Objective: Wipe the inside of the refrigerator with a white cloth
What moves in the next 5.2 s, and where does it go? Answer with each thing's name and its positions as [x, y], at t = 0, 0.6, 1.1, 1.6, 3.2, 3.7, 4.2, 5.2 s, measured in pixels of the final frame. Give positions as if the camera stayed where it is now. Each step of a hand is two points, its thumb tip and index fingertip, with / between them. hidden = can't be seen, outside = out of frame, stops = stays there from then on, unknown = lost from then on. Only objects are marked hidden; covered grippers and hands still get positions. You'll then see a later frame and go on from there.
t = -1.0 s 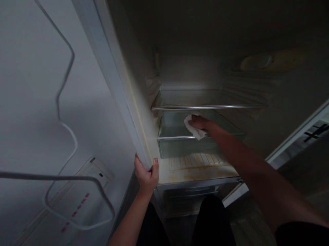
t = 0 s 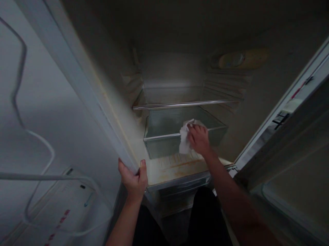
white cloth: [188, 136] [156, 163] [214, 151] [155, 167] hidden [201, 221] [210, 234] [183, 159]
translucent green crisper drawer: [181, 143] [181, 143] [181, 143] [181, 143] hidden [196, 170] [196, 173] [177, 182]
left hand: [145, 161]/[122, 154] [144, 161]/[121, 154] [145, 162]/[120, 155] [145, 161]/[121, 154] [146, 163]/[122, 153] [157, 196]/[153, 190] [159, 209]/[163, 206] [168, 200]/[171, 193]
right hand: [188, 135]/[186, 128] [158, 174]/[153, 168] [212, 157]/[211, 152] [159, 177]/[151, 170] unknown

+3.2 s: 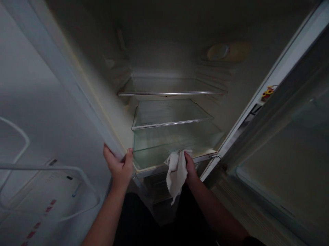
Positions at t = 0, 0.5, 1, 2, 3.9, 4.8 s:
white cloth: hidden [184, 199] [190, 208] [168, 145] [184, 138] [187, 145]
translucent green crisper drawer: hidden [181, 154] [178, 154] [147, 162] [146, 166] [154, 157]
left hand: [133, 151]/[108, 141] [143, 179]/[139, 173] [145, 189]/[148, 186] [154, 181]/[156, 174] [149, 180]/[152, 181] [149, 179]/[151, 181]

